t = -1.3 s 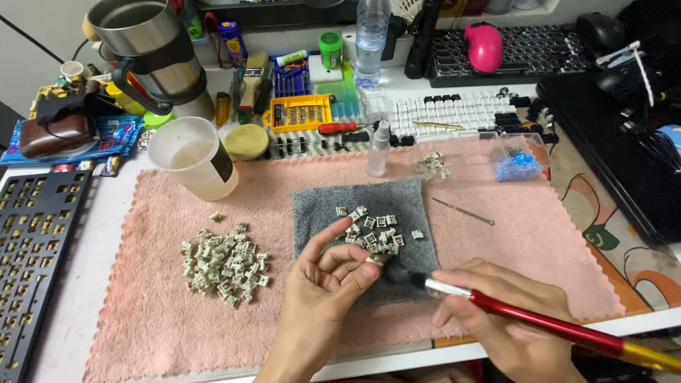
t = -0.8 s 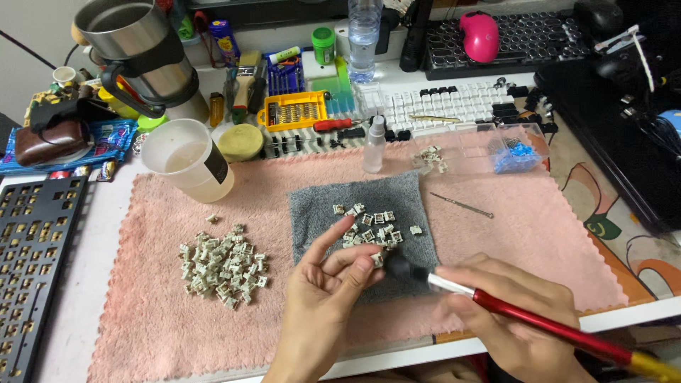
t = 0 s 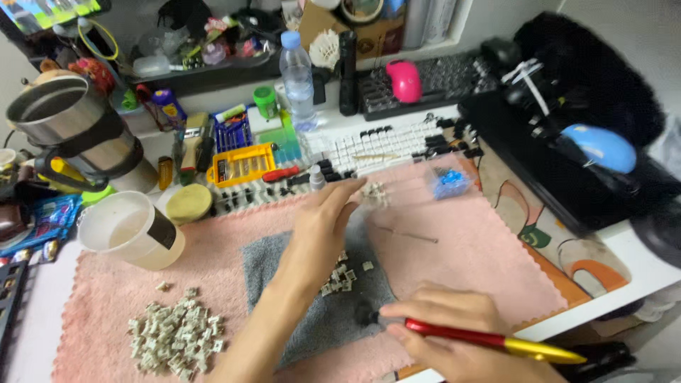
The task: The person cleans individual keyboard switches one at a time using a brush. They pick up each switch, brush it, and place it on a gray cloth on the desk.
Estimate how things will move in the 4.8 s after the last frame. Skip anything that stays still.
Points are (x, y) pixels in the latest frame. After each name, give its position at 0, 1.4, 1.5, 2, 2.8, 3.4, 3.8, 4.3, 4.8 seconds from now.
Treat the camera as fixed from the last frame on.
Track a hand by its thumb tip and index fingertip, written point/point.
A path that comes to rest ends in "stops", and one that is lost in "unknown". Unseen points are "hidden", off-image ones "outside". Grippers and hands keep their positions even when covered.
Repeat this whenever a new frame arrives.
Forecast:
red and gold handled brush: (468, 336) (465, 336) (463, 339) (456, 343) (456, 337) (451, 349) (452, 357) (450, 355) (439, 377)
small white keyboard switch: hidden (336, 323) (333, 323) (329, 327) (335, 337) (327, 330) (329, 325) (325, 319) (323, 317)
left hand: (355, 203)/(364, 180) (343, 343)/(341, 319) (341, 342)/(335, 306) (330, 334)/(328, 322) (333, 342)/(335, 331) (325, 339)/(329, 327) (327, 336)/(332, 323) (324, 329)/(331, 316) (316, 322)/(336, 313)
right hand: (391, 329)/(382, 315) (404, 335)/(390, 309) (399, 341)/(388, 314) (395, 340)/(382, 320) (393, 343)/(377, 324) (389, 353)/(369, 335) (385, 354)/(369, 328) (384, 353)/(367, 328) (383, 365)/(369, 333)

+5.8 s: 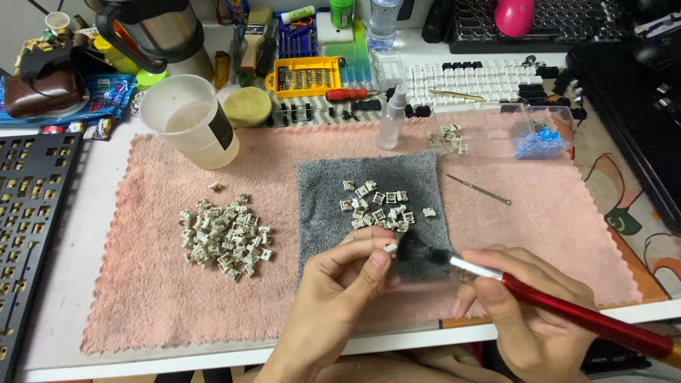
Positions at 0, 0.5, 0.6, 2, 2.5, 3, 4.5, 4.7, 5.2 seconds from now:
red and gold handled brush: (559, 307) (561, 284) (565, 289) (569, 282) (610, 273) (586, 270) (571, 318) (567, 315) (565, 276)
small white keyboard switch: (390, 249) (396, 258) (398, 259) (484, 105) hidden hidden hidden hidden hidden
small white keyboard switch: (346, 205) (346, 205) (346, 205) hidden (355, 192) (350, 211) (399, 263) (398, 259) (399, 251)
left hand: (386, 258)/(398, 251) (396, 267)/(397, 247) (398, 266)/(397, 248) (485, 111)/(484, 93) (349, 199)/(355, 190) (350, 223)/(348, 213) (397, 268)/(399, 258) (396, 264)/(397, 253) (395, 261)/(396, 244)
right hand: (480, 278)/(465, 255) (487, 263)/(465, 250) (493, 272)/(471, 255) (480, 243)/(467, 227) (517, 233)/(506, 220) (497, 242)/(479, 232) (474, 298)/(458, 270) (473, 294)/(454, 269) (473, 267)/(458, 246)

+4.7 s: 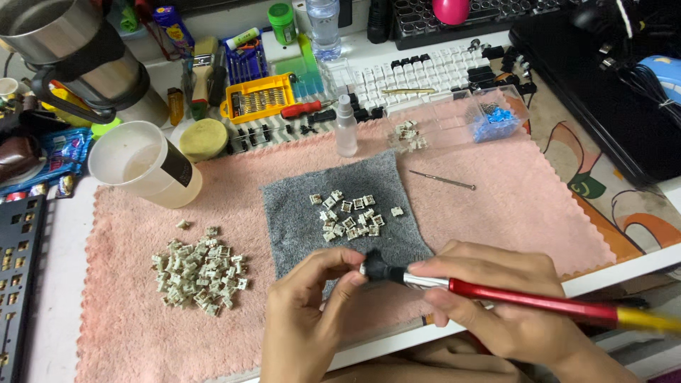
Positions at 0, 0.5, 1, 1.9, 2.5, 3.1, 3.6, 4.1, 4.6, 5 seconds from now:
red and gold handled brush: (519, 300) (517, 260) (529, 241) (547, 264) (531, 271) (540, 271) (530, 282) (522, 301) (525, 240) (533, 227)
small white keyboard switch: (363, 269) (366, 259) (380, 252) (383, 257) (377, 251) (377, 261) (368, 252) (361, 230) (404, 131) hidden
left hand: (362, 274)/(363, 262) (365, 269)/(365, 253) (381, 265)/(380, 246) (390, 271)/(387, 249) (374, 263)/(382, 243) (376, 272)/(356, 227) (370, 264)/(373, 240) (354, 244)/(357, 223) (400, 143)/(406, 122) (317, 223)/(318, 209)
right hand: (433, 294)/(411, 271) (433, 265)/(417, 247) (443, 244)/(428, 233) (465, 255)/(449, 233) (449, 265)/(432, 242) (460, 262)/(443, 240) (451, 278)/(431, 248) (427, 278)/(412, 254) (441, 229)/(429, 217) (451, 219)/(440, 208)

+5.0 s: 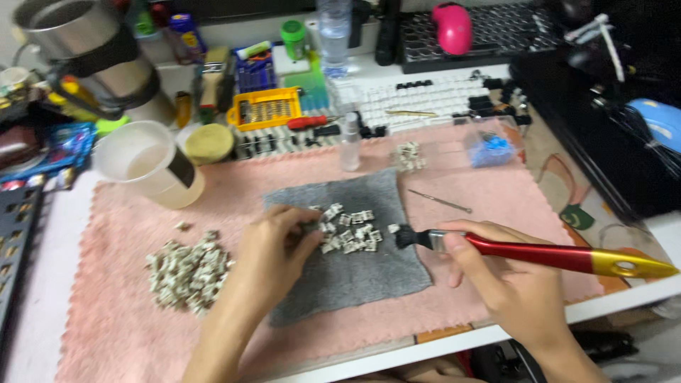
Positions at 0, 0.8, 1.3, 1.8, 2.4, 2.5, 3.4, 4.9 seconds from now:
red and gold handled brush: (532, 254) (524, 283) (521, 310) (521, 309) (514, 313) (521, 299) (516, 294) (511, 297)
small white keyboard switch: (321, 226) (338, 253) (361, 282) (367, 290) (364, 276) (373, 280) (357, 263) (360, 273)
left hand: (320, 233)/(322, 219) (347, 263)/(336, 234) (361, 301)/(352, 269) (362, 298)/(350, 264) (364, 286)/(339, 230) (374, 293)/(348, 237) (359, 276)/(337, 226) (361, 281)/(339, 233)
right hand: (453, 240)/(442, 229) (456, 265)/(441, 254) (448, 298)/(432, 276) (441, 292)/(425, 277) (434, 298)/(418, 281) (441, 284)/(427, 267) (440, 268)/(426, 251) (434, 280)/(418, 268)

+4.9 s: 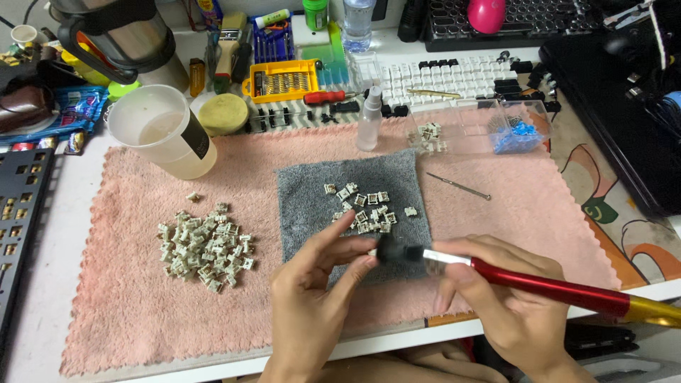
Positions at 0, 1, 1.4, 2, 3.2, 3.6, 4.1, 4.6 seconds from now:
red and gold handled brush: (534, 284) (553, 289) (571, 280) (563, 263) (559, 287) (556, 279) (558, 274) (554, 277)
small white keyboard switch: (373, 253) (415, 157) (414, 130) hidden hidden hidden hidden hidden
small white keyboard switch: (330, 189) hidden hidden (333, 189) (374, 236) (391, 241) (393, 261) (396, 259)
left hand: (374, 262)/(353, 212) (411, 170)/(414, 162) (405, 138)/(421, 125) (329, 195)/(335, 193) (371, 251)/(365, 220) (385, 257)/(386, 245) (390, 271)/(379, 237) (393, 272)/(385, 237)
right hand: (452, 264)/(435, 251) (456, 261)/(441, 247) (472, 252)/(455, 239) (470, 238)/(456, 227) (466, 267)/(468, 247) (466, 264)/(463, 245) (472, 275)/(455, 261) (465, 276)/(450, 259)

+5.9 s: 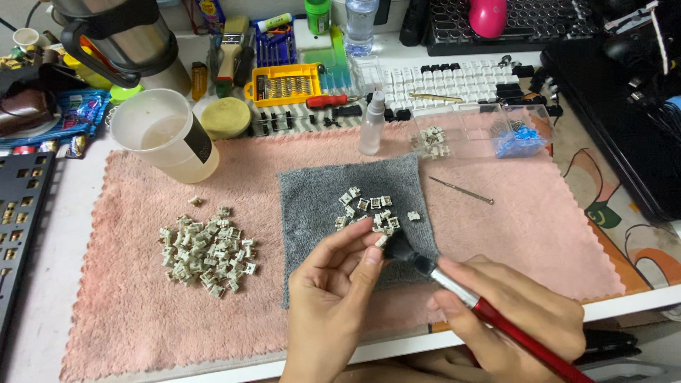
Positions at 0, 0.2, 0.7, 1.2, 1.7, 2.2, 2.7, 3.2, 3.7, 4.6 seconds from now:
red and gold handled brush: (521, 337) (519, 330) (526, 324) (532, 319) (542, 309) (551, 300) (548, 289) (555, 282) (555, 306) (482, 300)
small white keyboard switch: (381, 242) (382, 244) (381, 246) (387, 250) (382, 248) (382, 254) (383, 261) (388, 259) (386, 256) (404, 264)
left hand: (380, 258)/(371, 225) (382, 260)/(373, 228) (378, 260)/(372, 228) (388, 268)/(377, 234) (379, 263)/(380, 244) (384, 268)/(378, 248) (389, 276)/(387, 249) (387, 270)/(365, 220) (390, 272)/(378, 228) (402, 278)/(384, 222)
right hand: (428, 342)/(438, 295) (439, 278)/(444, 249) (442, 290)/(430, 258) (452, 279)/(439, 248) (460, 271)/(448, 244) (464, 269)/(447, 246) (463, 269)/(437, 253) (473, 262)/(452, 242) (465, 274)/(456, 244) (437, 274)/(417, 251)

